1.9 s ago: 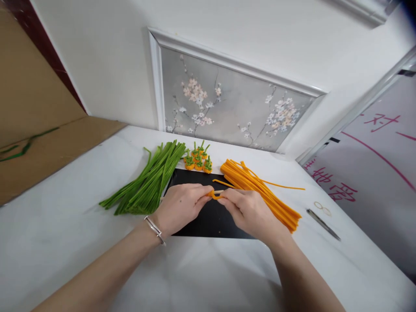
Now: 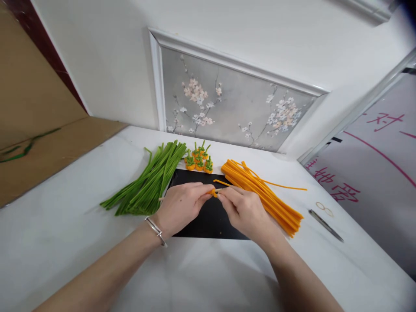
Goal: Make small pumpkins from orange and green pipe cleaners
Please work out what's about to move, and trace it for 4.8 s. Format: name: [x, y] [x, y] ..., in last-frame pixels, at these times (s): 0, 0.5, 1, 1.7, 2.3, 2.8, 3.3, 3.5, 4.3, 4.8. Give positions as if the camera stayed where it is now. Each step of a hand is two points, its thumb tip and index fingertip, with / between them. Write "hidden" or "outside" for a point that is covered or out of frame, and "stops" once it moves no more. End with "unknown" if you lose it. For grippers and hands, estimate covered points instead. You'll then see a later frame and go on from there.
coiled orange pipe cleaner: [213, 192] [220, 199] [214, 189] [216, 195] [217, 191] [214, 191] [217, 190] [210, 187] [215, 186] [217, 185]
wooden stick: [216, 192] [214, 200] [216, 189] [216, 195] [217, 191] [212, 191] [216, 190] [207, 188] [211, 186] [214, 185]
left hand: [210, 194]/[216, 192] [216, 200]/[222, 197] [218, 194]/[224, 197] [219, 200]/[220, 211] [213, 193]/[222, 186] [216, 195]/[214, 192] [216, 196]/[216, 196] [211, 197]/[214, 185] [205, 188]/[212, 185] [204, 187]/[210, 184]
right hand: [221, 196]/[217, 202] [226, 187]/[229, 196] [226, 187]/[222, 189] [224, 196]/[219, 192] [219, 192]/[222, 188] [224, 194]/[228, 188] [229, 188]/[230, 187] [233, 186]/[234, 184] [234, 187]/[230, 186] [233, 189]/[230, 182]

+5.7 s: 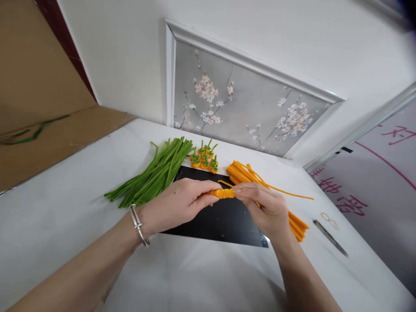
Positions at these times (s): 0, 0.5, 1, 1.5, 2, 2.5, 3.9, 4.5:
coiled orange pipe cleaner: [222, 193] [217, 196] [218, 198] [222, 190] [221, 193] [219, 194] [200, 188] [198, 190]
wooden stick: [220, 193] [216, 196] [217, 198] [220, 190] [219, 193] [218, 193] [229, 184] [228, 196]
left hand: [217, 198]/[223, 198] [219, 201]/[221, 202] [221, 202]/[224, 203] [217, 205]/[222, 187] [217, 198]/[219, 197] [218, 197]/[218, 195] [211, 188]/[206, 195] [203, 172]/[212, 184]
right hand: [242, 196]/[233, 197] [231, 200]/[224, 196] [231, 201]/[222, 198] [242, 193]/[237, 188] [239, 196]/[234, 193] [236, 197]/[230, 194] [255, 179]/[257, 192] [244, 204]/[245, 210]

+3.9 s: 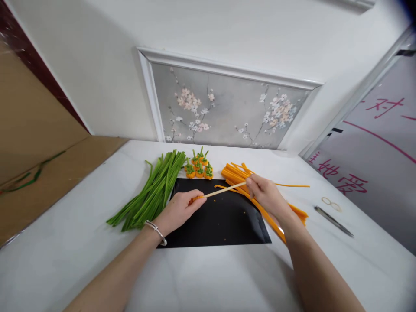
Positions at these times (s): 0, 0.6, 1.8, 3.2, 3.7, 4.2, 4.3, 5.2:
coiled orange pipe cleaner: [196, 199] [194, 202] [213, 201] [208, 204] [205, 209] [201, 214] [206, 207] [201, 188]
wooden stick: [224, 190] [227, 200] [219, 193] stops
green pipe cleaner: hidden hidden hidden hidden hidden [162, 169] [179, 157] [228, 187]
left hand: [206, 197]/[204, 205] [196, 184]/[207, 193] [213, 203]/[217, 198] [213, 207]/[217, 205] [215, 202]/[216, 195] [214, 212]/[213, 218] [215, 210]/[216, 215] [202, 187]/[203, 187]
right hand: [247, 180]/[251, 193] [244, 206]/[245, 211] [220, 203]/[216, 198] [214, 199]/[209, 197] [172, 204]/[158, 207] [169, 188]/[159, 191] [181, 179]/[170, 183] [238, 191]/[230, 190]

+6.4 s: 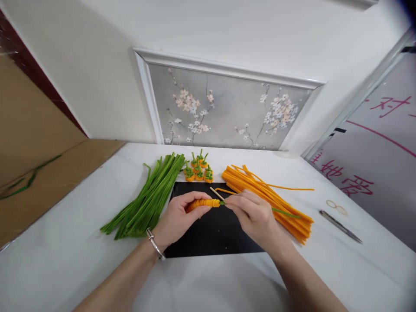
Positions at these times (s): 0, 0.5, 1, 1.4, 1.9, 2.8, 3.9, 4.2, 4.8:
coiled orange pipe cleaner: [203, 204] [204, 205] [206, 206] [206, 204] [205, 203] [208, 206] [209, 213] [208, 211] [216, 200]
green pipe cleaner: [224, 204] [230, 204] [231, 202] [230, 203] [239, 202] [232, 204] [270, 201] [235, 205] [240, 197]
left hand: [210, 206]/[211, 201] [210, 207]/[212, 201] [212, 212]/[213, 198] [208, 206]/[210, 202] [208, 206]/[210, 201] [208, 209]/[212, 205] [215, 215]/[220, 211] [215, 213]/[218, 209] [212, 213]/[211, 194]
right hand: [230, 204]/[223, 206] [236, 205]/[229, 204] [237, 202]/[231, 204] [236, 203]/[230, 204] [238, 204]/[230, 197] [239, 204]/[234, 206] [230, 211]/[227, 215] [239, 205]/[234, 206] [244, 197]/[239, 200]

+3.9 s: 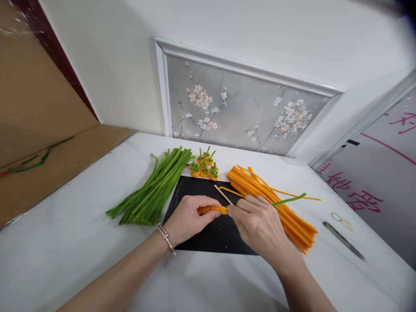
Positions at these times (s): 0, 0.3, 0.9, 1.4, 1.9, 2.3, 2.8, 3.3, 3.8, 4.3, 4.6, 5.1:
coiled orange pipe cleaner: [213, 209] [212, 206] [221, 197] [223, 195] [217, 204] [215, 204] [225, 193] [225, 196] [225, 203] [226, 204] [226, 205] [223, 209]
green pipe cleaner: [276, 204] [239, 204] [246, 196] [245, 197] [239, 201] [235, 204] [248, 196] [246, 201] [289, 224] [287, 223] [281, 219] [278, 223]
left hand: [218, 211]/[224, 208] [219, 209]/[222, 206] [217, 209]/[217, 190] [214, 201]/[216, 194] [218, 207]/[219, 199] [215, 207]/[220, 205] [211, 199]/[211, 188] [213, 200]/[213, 196] [213, 204]/[217, 204] [214, 206]/[218, 203] [216, 208]/[218, 209] [219, 206]/[211, 222]
right hand: [234, 209]/[230, 212] [244, 204]/[238, 205] [250, 197]/[244, 199] [250, 197]/[244, 199] [244, 201]/[238, 203] [239, 204]/[234, 206] [249, 197]/[247, 198] [245, 202]/[243, 201] [234, 207]/[230, 202] [230, 210]/[227, 197] [226, 211]/[223, 195] [221, 212]/[224, 208]

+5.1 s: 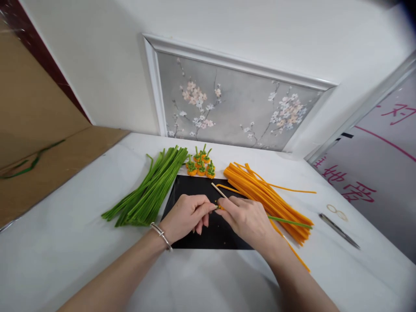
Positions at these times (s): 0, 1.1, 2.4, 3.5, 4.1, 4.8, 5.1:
coiled orange pipe cleaner: [220, 207] [232, 205] [214, 192] [221, 197] [216, 205] [218, 203] [222, 202]
green pipe cleaner: [274, 218] [217, 199] [233, 197] [262, 208] [273, 223] [280, 219] [282, 222]
left hand: [215, 204]/[208, 220] [211, 197]/[209, 211] [208, 198]/[211, 196] [218, 199]/[220, 206] [226, 215]/[225, 204] [222, 209]/[223, 202] [222, 202]/[222, 204]
right hand: [218, 209]/[221, 206] [225, 210]/[224, 189] [249, 205]/[232, 207] [239, 201]/[230, 205] [232, 205]/[223, 198] stops

